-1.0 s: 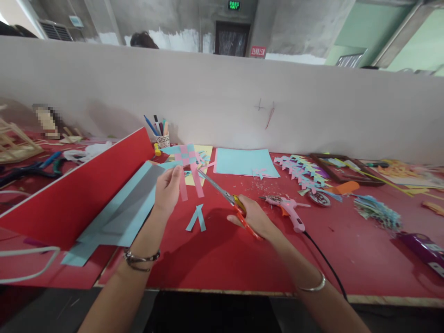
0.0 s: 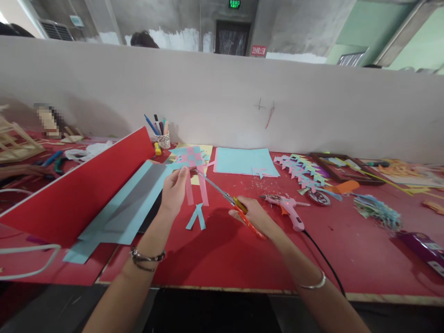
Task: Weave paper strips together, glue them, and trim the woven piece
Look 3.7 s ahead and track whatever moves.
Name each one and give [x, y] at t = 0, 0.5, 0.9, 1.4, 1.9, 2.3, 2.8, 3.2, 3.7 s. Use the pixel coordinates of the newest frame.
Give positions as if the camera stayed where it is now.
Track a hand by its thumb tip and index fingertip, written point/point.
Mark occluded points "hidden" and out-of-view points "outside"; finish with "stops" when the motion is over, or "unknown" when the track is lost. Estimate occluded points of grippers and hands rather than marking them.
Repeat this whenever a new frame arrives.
left hand: [190, 166]/[189, 180] [188, 165]/[194, 171] [187, 166]/[188, 173] [188, 165]/[190, 168] [193, 165]/[197, 166] [194, 165]/[198, 167] [192, 166]/[200, 167] [185, 161]/[195, 166] [185, 162]/[198, 169]
right hand: [227, 211]/[242, 212] [227, 211]/[244, 212] [227, 209]/[244, 212] [225, 222]/[240, 216] stops

